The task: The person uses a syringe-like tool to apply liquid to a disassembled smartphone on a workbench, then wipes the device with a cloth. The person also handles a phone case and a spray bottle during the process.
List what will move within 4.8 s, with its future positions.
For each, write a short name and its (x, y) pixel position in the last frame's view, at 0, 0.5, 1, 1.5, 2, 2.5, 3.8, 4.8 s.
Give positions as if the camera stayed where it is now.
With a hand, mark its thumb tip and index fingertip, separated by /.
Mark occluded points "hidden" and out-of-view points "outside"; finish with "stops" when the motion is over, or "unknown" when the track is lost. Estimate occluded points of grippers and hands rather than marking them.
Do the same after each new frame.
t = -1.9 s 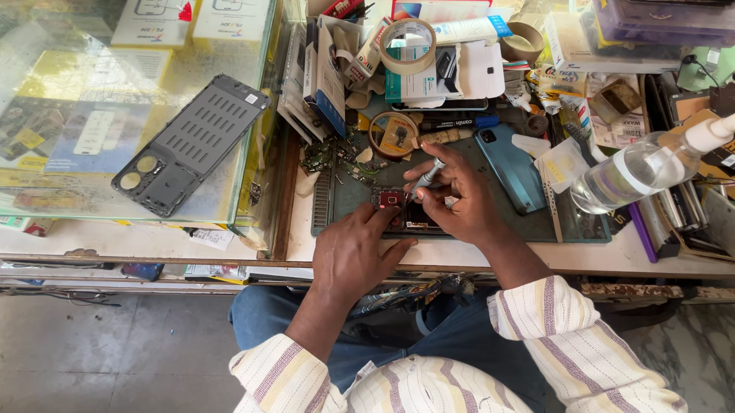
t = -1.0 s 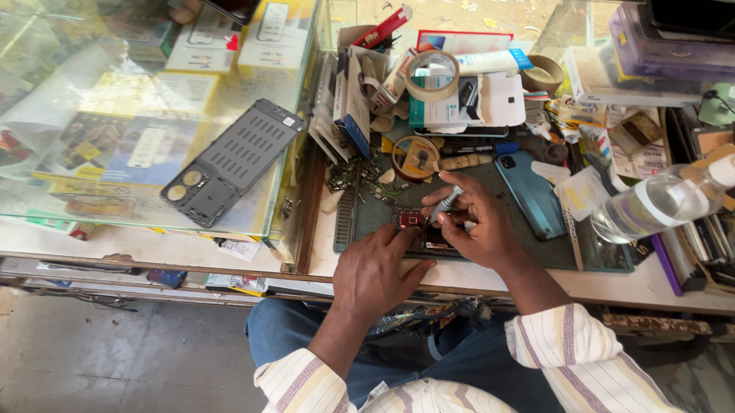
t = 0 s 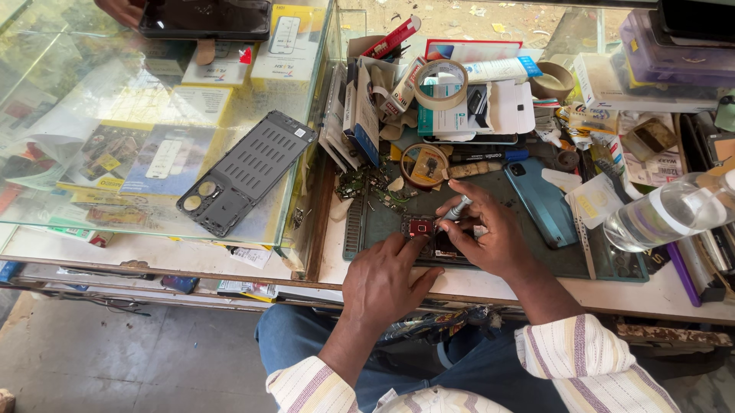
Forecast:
small grey precision screwdriver: (455, 211) (458, 210) (458, 209) (462, 206) (455, 210) (493, 195) (544, 235) (554, 251)
metal tweezers: (583, 243) (583, 243) (583, 243) (583, 243) (583, 243) (583, 243) hidden (455, 243)
right hand: (445, 228)/(453, 182) (448, 224)/(460, 178) (447, 224)/(460, 178) (450, 222)/(465, 177) (444, 225)/(454, 181) (478, 214)/(500, 167) (543, 233)/(540, 213) (463, 252)/(456, 243)

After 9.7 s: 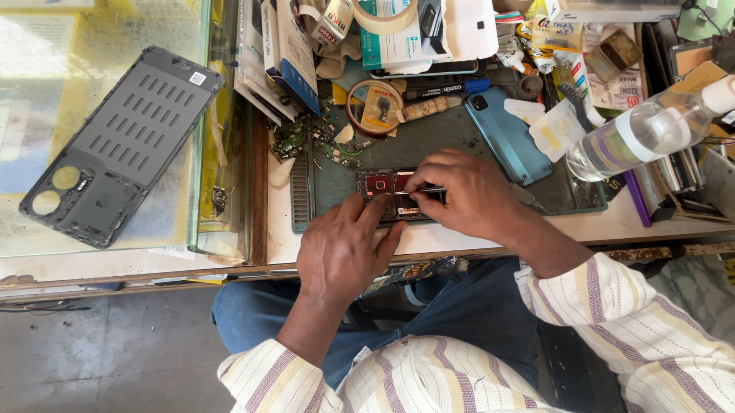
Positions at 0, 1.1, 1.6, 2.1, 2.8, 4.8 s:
metal tweezers: (423, 192) (500, 141) hidden hidden (565, 168) (565, 168)
dark grey slotted phone back panel: (123, 147) (123, 147) (123, 147) (152, 129) (401, 138) (411, 186)
left hand: (402, 225)/(382, 198) (399, 225)/(378, 193) (326, 231)/(296, 193) (173, 171)/(67, 101) (399, 200)/(359, 117) unknown
right hand: (416, 199)/(415, 190) (495, 148)/(490, 135) (551, 156)/(541, 145) (550, 172)/(544, 157) (491, 244)/(486, 237) (458, 225)/(457, 213)

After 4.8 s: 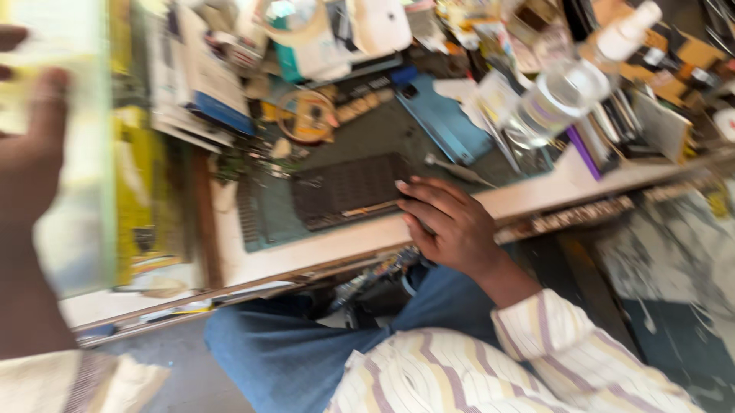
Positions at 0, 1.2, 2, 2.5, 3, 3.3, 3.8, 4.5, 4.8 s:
dark grey slotted phone back panel: (350, 188) (350, 188) (350, 188) (350, 188) (352, 186) (351, 184) (267, 180) (252, 202) (252, 202)
right hand: (407, 215)/(403, 203) (404, 216)/(404, 204) (405, 214)/(404, 204) (409, 210)/(407, 197) (382, 210)/(369, 167) (377, 212)/(367, 163) (280, 217)/(307, 180) (383, 182)/(396, 161) (452, 183)/(461, 160)

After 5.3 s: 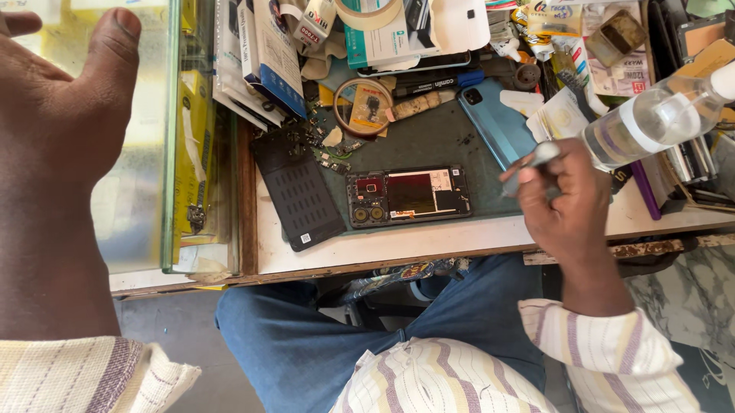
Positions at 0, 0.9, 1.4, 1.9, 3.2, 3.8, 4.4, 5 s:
small grey precision screwdriver: (528, 170) (398, 199) (381, 204) (392, 199) (505, 185) stops
left hand: (110, 77)/(56, 47) (119, 64)/(74, 22) (116, 64)/(67, 29) (123, 58)/(105, 27) (113, 52)/outside outside outside outside
right hand: (521, 166)/(531, 160) (384, 214)/(390, 177) (376, 218)/(357, 184) (396, 211)/(378, 167) (493, 184)/(497, 161) (493, 187)/(498, 168) (488, 191)/(490, 175) (496, 188)/(496, 177)

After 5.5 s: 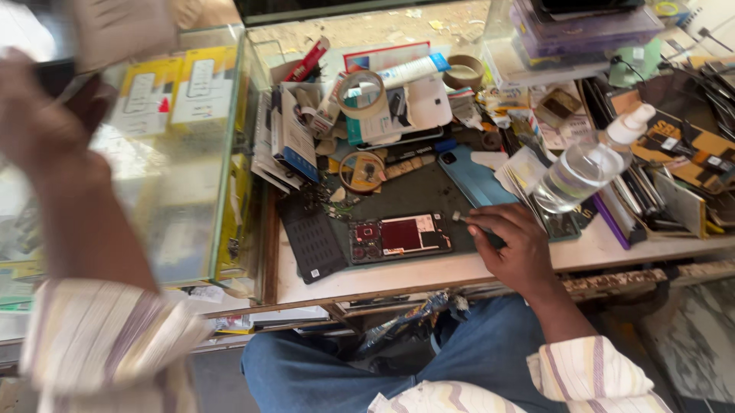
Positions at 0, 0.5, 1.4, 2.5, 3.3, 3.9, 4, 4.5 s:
black smartphone with round camera module: (34, 40) (111, 387) (306, 386) (367, 351) (388, 384) (294, 397) (234, 410) outside
brown flip case with black shell: (75, 40) (136, 398) (311, 374) (372, 351) (392, 382) (373, 380) (372, 380) (351, 235)
left hand: (13, 46)/(46, 49) (27, 370)/(40, 344) (335, 406)/(269, 361) (415, 381)/(333, 310) outside/(367, 319) outside/(302, 347) outside/(241, 353) outside/(226, 351)
right hand: (472, 229)/(471, 220) (411, 292)/(402, 274) (348, 409)/(332, 367) (419, 334)/(407, 328) (411, 346)/(386, 329) (409, 339)/(387, 322) (417, 330)/(397, 313) (428, 221)/(419, 205)

